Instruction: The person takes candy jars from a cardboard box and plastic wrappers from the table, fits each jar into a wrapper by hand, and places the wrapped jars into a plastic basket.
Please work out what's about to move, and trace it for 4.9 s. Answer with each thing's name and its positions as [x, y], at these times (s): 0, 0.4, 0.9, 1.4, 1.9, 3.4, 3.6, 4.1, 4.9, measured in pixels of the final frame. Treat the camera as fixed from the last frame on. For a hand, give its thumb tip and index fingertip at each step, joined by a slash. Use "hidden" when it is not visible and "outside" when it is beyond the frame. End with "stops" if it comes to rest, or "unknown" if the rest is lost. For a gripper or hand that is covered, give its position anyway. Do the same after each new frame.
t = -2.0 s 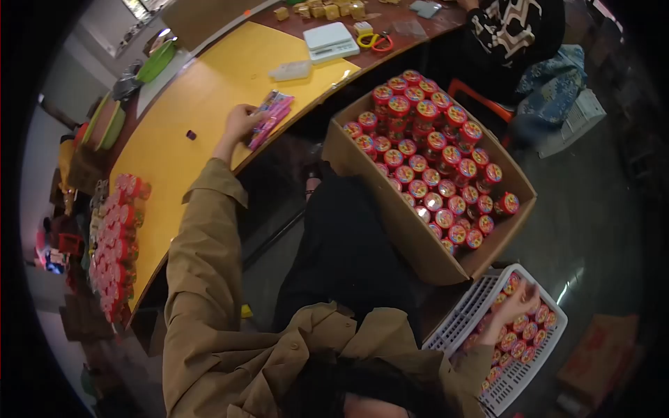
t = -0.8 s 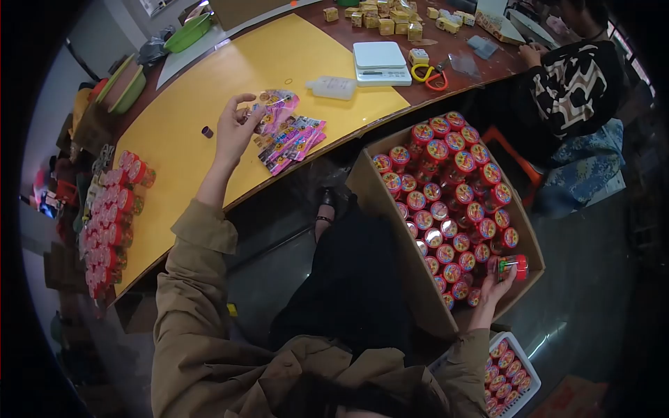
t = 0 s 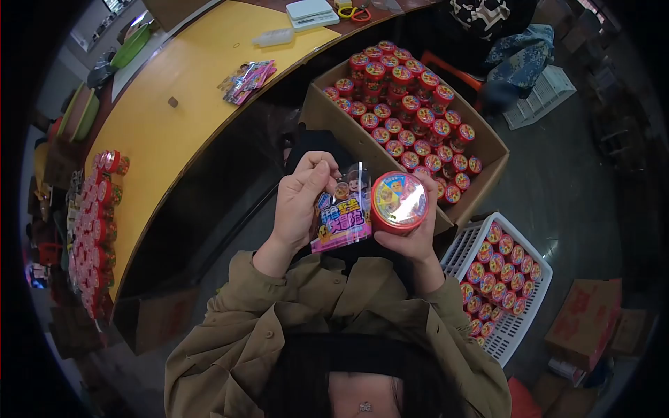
candy jar with red lid: [398, 203] [378, 242] [384, 224] [382, 214] [391, 215] [385, 197] [382, 202] [391, 217] [416, 232]
pink printed plastic wrapper: [342, 209] [348, 189] [347, 186] [364, 192] [368, 189] [384, 189] [382, 194] [388, 218] [407, 232]
left hand: [319, 164]/[335, 183] [326, 165]/[328, 177] [312, 172]/[327, 179] [350, 187]/[349, 188] [349, 212]/[353, 172] [394, 223]/[387, 181] [392, 229]/[386, 193] [393, 248]/[387, 201] [409, 261]/[410, 212]
right hand: [375, 238]/[408, 175] [369, 287]/[356, 219] [374, 262]/[373, 192] [360, 232]/[394, 178] [356, 237]/[396, 179] [405, 234]/[390, 196] [407, 236]/[387, 207] [427, 219]/[393, 210] [439, 232]/[410, 218]

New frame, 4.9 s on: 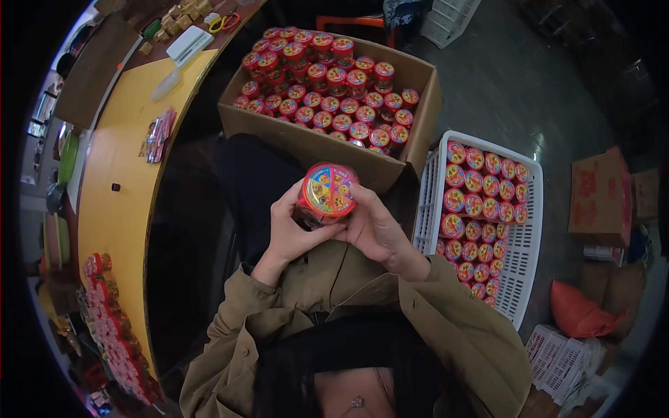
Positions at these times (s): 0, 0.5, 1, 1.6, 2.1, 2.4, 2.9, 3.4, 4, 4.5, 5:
candy jar with red lid: [327, 195] [318, 189] [314, 202] [396, 231] [448, 251] [442, 251] hidden hidden hidden hidden hidden
candy jar with red lid: [271, 67] [271, 67] [271, 67] [271, 67] [271, 67] [271, 67] [271, 67] [271, 67] [269, 67] [238, 171] [251, 209]
pink printed plastic wrapper: [326, 199] [319, 188] [314, 202] [393, 231] [445, 253] [440, 253] hidden hidden hidden hidden hidden
pink printed plastic wrapper: hidden hidden hidden hidden hidden hidden hidden [154, 139] [142, 139] [193, 140] [194, 183]
left hand: [343, 226]/[322, 177] [303, 204]/[332, 166] [299, 215]/[328, 183] [392, 264]/[394, 193] [279, 177]/[264, 145] [223, 163]/[212, 142] [165, 127]/[130, 132] [148, 142]/[147, 145] [132, 144]/[131, 147] [184, 163]/[184, 155] [183, 198]/[197, 175]
right hand: [356, 183]/[328, 183] [321, 218]/[349, 126] [319, 229]/[318, 156] [415, 240]/[398, 212] [454, 255]/[454, 247] [446, 257]/[448, 249] [466, 192]/[473, 180] [287, 95]/[299, 81] [262, 77]/[274, 66] [248, 147]/[223, 144] [264, 190]/[228, 176]

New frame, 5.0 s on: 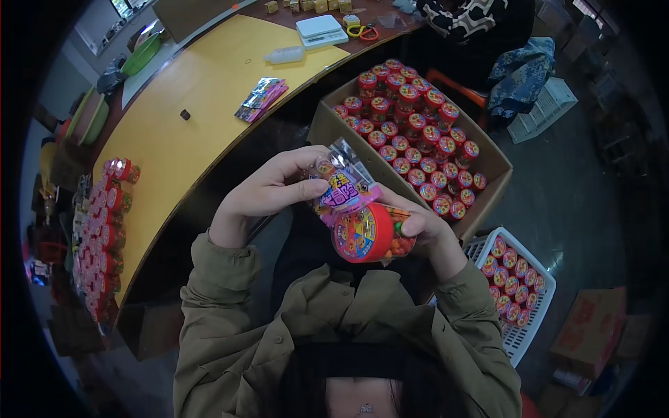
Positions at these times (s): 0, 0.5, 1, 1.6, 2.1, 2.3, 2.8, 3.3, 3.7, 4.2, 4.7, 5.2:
candy jar with red lid: [373, 232] [358, 236] [368, 227] [380, 221] [368, 233] [368, 227] [363, 232] [362, 224] [362, 222] [368, 207] [375, 212] [383, 210]
pink printed plastic wrapper: [341, 184] [331, 197] [328, 197] [352, 179] [342, 192] [345, 179] [340, 187] [348, 195] [356, 209] [369, 201] [375, 191] [383, 208]
left hand: [326, 191]/[344, 178] [321, 188]/[328, 190] [315, 228]/[330, 193] [355, 215]/[316, 122] [327, 229]/[379, 180] [340, 216]/[377, 173] [339, 232]/[368, 175] [363, 226]/[364, 185] [378, 248]/[367, 191] [386, 236]/[364, 169] [377, 220]/[387, 199] [390, 237]/[395, 216]
right hand: [410, 229]/[351, 189] [387, 242]/[348, 194] [383, 239]/[349, 193] [405, 211]/[362, 192] [398, 252]/[349, 218] [387, 244]/[351, 219] [374, 240]/[349, 223] [370, 232]/[361, 209] [392, 206]/[387, 203] [407, 235]/[386, 205] [376, 246]/[386, 215] [381, 249]/[410, 204]

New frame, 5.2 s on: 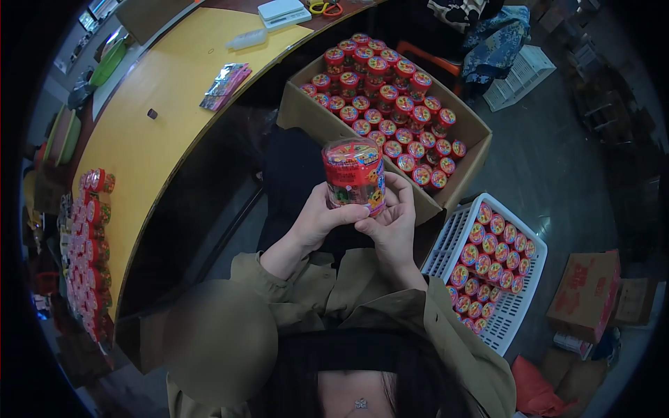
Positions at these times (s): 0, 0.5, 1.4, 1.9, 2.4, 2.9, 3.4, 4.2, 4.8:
candy jar with red lid: [354, 181] [375, 191] [475, 289] hidden hidden hidden hidden hidden hidden
candy jar with red lid: [419, 118] [419, 118] [419, 118] [419, 118] [419, 118] [419, 116] [419, 125] [344, 147] [358, 176]
pink printed plastic wrapper: [354, 179] [371, 192] [472, 289] hidden hidden hidden hidden hidden hidden
pink printed plastic wrapper: hidden hidden hidden hidden hidden [220, 86] [214, 92] [285, 126] [299, 169]
left hand: [364, 208]/[368, 187] [382, 219]/[368, 168] [213, 89]/[199, 72] [244, 92]/[215, 79] [225, 88]/[213, 83] [213, 85]/[211, 83] [201, 87]/[199, 85] [273, 127]/[287, 130] [275, 158]/[308, 162]
right hand: [355, 222]/[384, 172] [378, 239]/[422, 162] [464, 294]/[484, 282] [477, 288]/[495, 273] [423, 162]/[430, 156] [409, 117]/[429, 106] [408, 129]/[424, 113] [329, 174]/[348, 118] [333, 216]/[369, 143]

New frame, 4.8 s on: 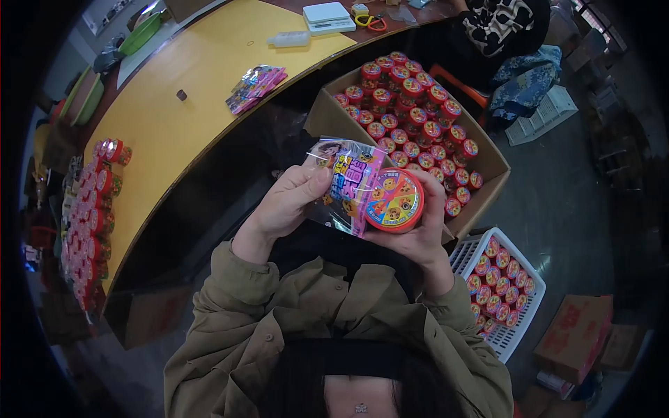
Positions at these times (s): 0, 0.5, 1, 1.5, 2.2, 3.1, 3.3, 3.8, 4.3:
candy jar with red lid: [393, 201] [387, 213] [375, 227] [397, 212] [394, 215] [391, 217] [387, 217] [388, 226] [403, 229]
pink printed plastic wrapper: [344, 186] [353, 198] [356, 203] [376, 193] [372, 195] [360, 181] [360, 172] [371, 169] [353, 180]
left hand: [323, 172]/[352, 181] [365, 233]/[370, 175] [374, 237]/[379, 179] [382, 234]/[374, 150] [377, 237]/[372, 162] [365, 221]/[367, 171] [356, 213]/[369, 176] [369, 208]/[351, 141] [335, 184]/[345, 187]
right hand: [365, 236]/[412, 172] [359, 239]/[393, 181] [360, 239]/[383, 189] [362, 234]/[421, 175] [358, 248]/[425, 173] [362, 244]/[410, 176] [367, 247]/[405, 181] [366, 253]/[419, 180] [377, 260]/[421, 194]

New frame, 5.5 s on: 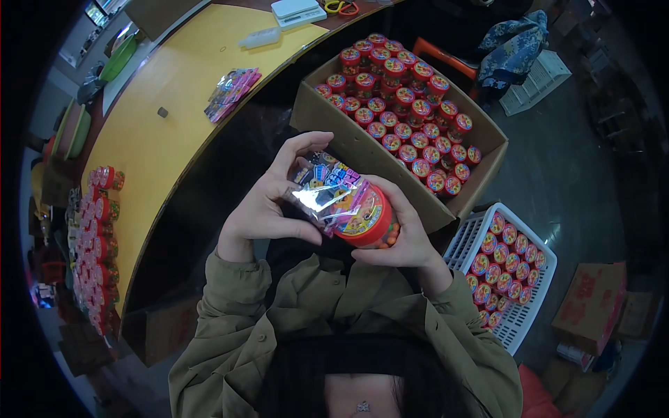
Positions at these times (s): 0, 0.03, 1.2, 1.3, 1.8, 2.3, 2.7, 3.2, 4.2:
candy jar with red lid: [369, 218] [369, 219] [368, 221] [367, 224] [358, 226] [359, 216] [370, 222] [400, 241] [459, 270]
pink printed plastic wrapper: [328, 192] [328, 193] [340, 187] [337, 190] [339, 196] [355, 204] [369, 218] [401, 239] [456, 269]
left hand: [320, 244]/[328, 213] [320, 242]/[327, 212] [352, 235]/[349, 156] [346, 238]/[352, 156] [346, 240]/[355, 171] [364, 240]/[374, 201] [383, 268]/[388, 211] [407, 279]/[405, 229] [417, 285]/[437, 227]
right hand: [357, 253]/[362, 181] [359, 255]/[363, 180] [348, 256]/[383, 170] [347, 255]/[383, 168] [344, 258]/[372, 176] [341, 254]/[392, 170] [406, 260]/[417, 168] [431, 275]/[417, 202] [473, 277]/[465, 253]

